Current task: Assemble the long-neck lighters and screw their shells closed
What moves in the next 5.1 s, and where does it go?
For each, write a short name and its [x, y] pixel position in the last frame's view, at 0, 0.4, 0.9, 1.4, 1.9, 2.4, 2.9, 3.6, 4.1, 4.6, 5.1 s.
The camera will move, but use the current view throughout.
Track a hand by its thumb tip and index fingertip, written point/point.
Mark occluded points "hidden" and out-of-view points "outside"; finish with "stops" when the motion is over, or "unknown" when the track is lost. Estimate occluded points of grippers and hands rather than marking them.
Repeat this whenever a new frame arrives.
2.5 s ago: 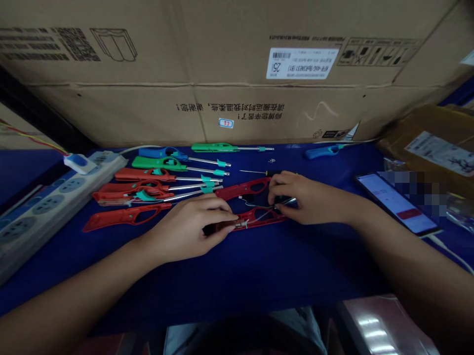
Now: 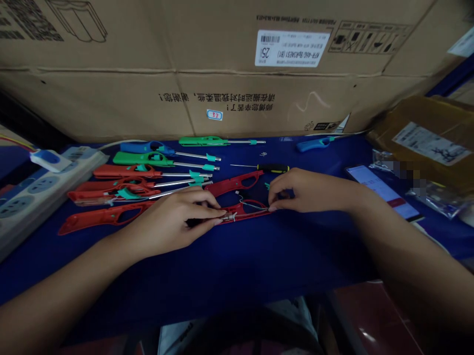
left hand: [219, 218]/[229, 216] [219, 219]/[229, 218] [228, 223]/[239, 221] [228, 223]/[239, 220] [228, 224]/[240, 220] [227, 224]/[238, 220] [224, 223]/[242, 217] [221, 222]/[243, 216] [220, 223]/[236, 212] [233, 221]/[239, 220] [232, 224]/[239, 221]
right hand: [271, 208]/[272, 212] [270, 212]/[272, 210] [252, 200]/[250, 200] [255, 210]/[247, 213] [253, 214]/[250, 219] [250, 201]/[243, 201] [246, 208]/[244, 207] [259, 213]/[256, 218] [256, 218]/[249, 220] [254, 217]/[251, 221] [258, 218]/[254, 223]

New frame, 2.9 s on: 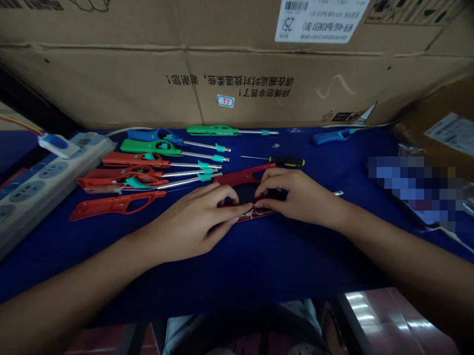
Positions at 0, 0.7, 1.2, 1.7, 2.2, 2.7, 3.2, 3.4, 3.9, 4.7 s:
left hand: [235, 217]/[254, 211] [232, 216]/[254, 211] [231, 217]/[247, 206] [243, 216]/[250, 215] [243, 218]/[250, 216] [243, 219]/[249, 216] [242, 219]/[251, 218] [242, 221]/[251, 222] [238, 224]/[254, 219] [242, 225]/[254, 223]
right hand: [258, 203]/[255, 201] [272, 209]/[269, 213] [268, 213]/[261, 215] [266, 213]/[263, 217] [270, 213]/[265, 219] [271, 213]/[266, 218] [268, 214]/[262, 220] [269, 213]/[261, 220] [273, 218]/[263, 228] [268, 213]/[260, 220]

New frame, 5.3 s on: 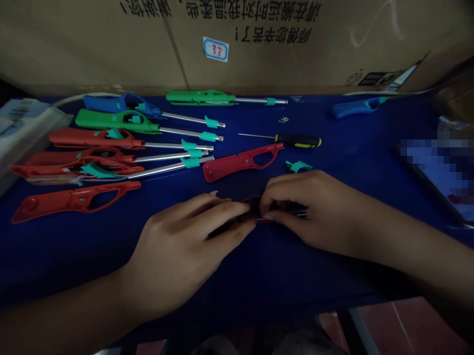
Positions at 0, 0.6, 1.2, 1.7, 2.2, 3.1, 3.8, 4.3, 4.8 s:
red lighter body with metal neck: [256, 212] [257, 211] [256, 213] [257, 214] [258, 214] [246, 219] [247, 226] stops
small teal plastic trigger: [298, 167] [298, 167] [298, 167] [298, 167] [298, 167] [292, 171] [256, 202] [252, 200] [248, 203]
left hand: [236, 229]/[256, 225] [237, 227]/[261, 221] [236, 225]/[260, 225] [237, 228]/[258, 226] [236, 229]/[257, 227] [228, 202]/[241, 193] [240, 213]/[258, 187] [237, 211]/[254, 193] [239, 206]/[243, 205]
right hand: [271, 209]/[261, 220] [274, 206]/[268, 213] [267, 215]/[263, 220] [275, 214]/[268, 223] [276, 215]/[270, 223] [294, 178]/[287, 172] [253, 195]/[251, 203] [255, 210]/[245, 182] [249, 212]/[239, 201]

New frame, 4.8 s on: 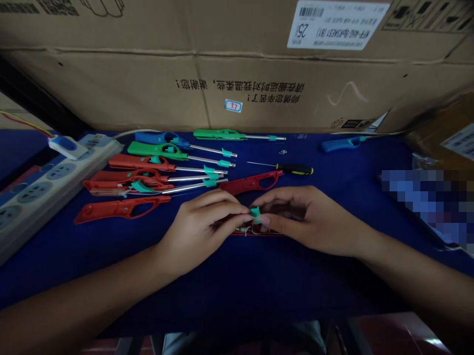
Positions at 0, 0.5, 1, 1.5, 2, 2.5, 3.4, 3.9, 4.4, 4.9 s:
small teal plastic trigger: [256, 214] [257, 212] [261, 218] [257, 215] [262, 217] [267, 219] [263, 224] stops
left hand: [249, 217]/[252, 216] [252, 220]/[251, 210] [255, 228]/[262, 212] [256, 220]/[254, 216] [254, 219]/[257, 216] [249, 233]/[251, 221] [247, 239]/[252, 228] [248, 239]/[254, 228] [247, 237]/[260, 215] [241, 238]/[260, 221]
right hand: [257, 219]/[248, 213] [270, 213]/[271, 223] [260, 215]/[277, 229] [263, 224]/[255, 218] [264, 218]/[273, 240] [279, 224]/[275, 233] [278, 223]/[281, 232] [276, 228]/[277, 236] [268, 230]/[273, 228] [266, 229]/[275, 226]

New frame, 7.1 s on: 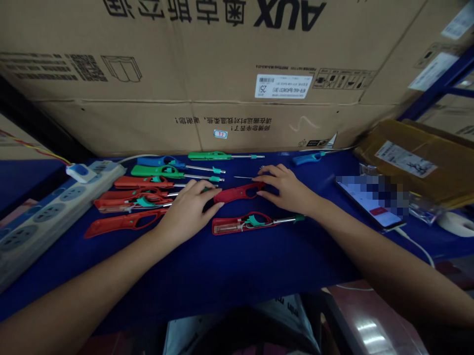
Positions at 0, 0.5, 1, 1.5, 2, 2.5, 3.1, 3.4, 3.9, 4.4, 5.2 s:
red lighter shell cover: [238, 193] [239, 197] [244, 214] [243, 222] [242, 222] [242, 221] [242, 222] [243, 222] [244, 223] [245, 224] [241, 221]
left hand: [223, 203]/[223, 192] [226, 207]/[229, 193] [233, 221]/[240, 208] [233, 232]/[239, 219] [233, 231]/[238, 222] [234, 229]/[237, 220] [234, 233]/[236, 220] [234, 230]/[239, 219] [235, 232]/[239, 221] [236, 233]/[240, 222] [232, 230]/[237, 219]
right hand: [259, 193]/[251, 181] [264, 195]/[257, 192] [257, 227]/[246, 208] [256, 230]/[248, 216] [257, 229]/[245, 215] [256, 228]/[246, 214] [254, 229]/[245, 215] [257, 227]/[247, 217] [258, 228]/[248, 217] [257, 231]/[249, 218] [275, 222]/[274, 224]

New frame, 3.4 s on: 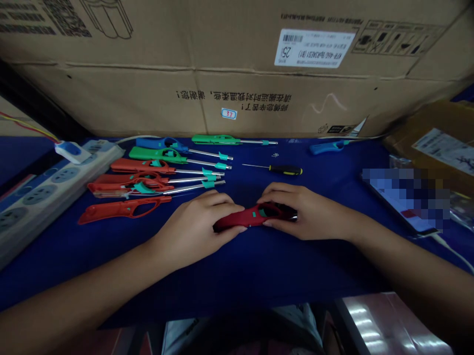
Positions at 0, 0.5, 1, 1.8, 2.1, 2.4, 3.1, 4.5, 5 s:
red lighter body with metal neck: [252, 223] [253, 223] [254, 224] [254, 220] [254, 220] [254, 221] [256, 220] [258, 215] [258, 215]
right hand: [267, 223]/[256, 211] [269, 225]/[258, 211] [268, 228]/[259, 211] [289, 219]/[287, 220] [288, 220]/[285, 222] [289, 221]/[287, 224] [281, 218]/[276, 218] [274, 219]/[268, 213] [279, 221]/[276, 213]

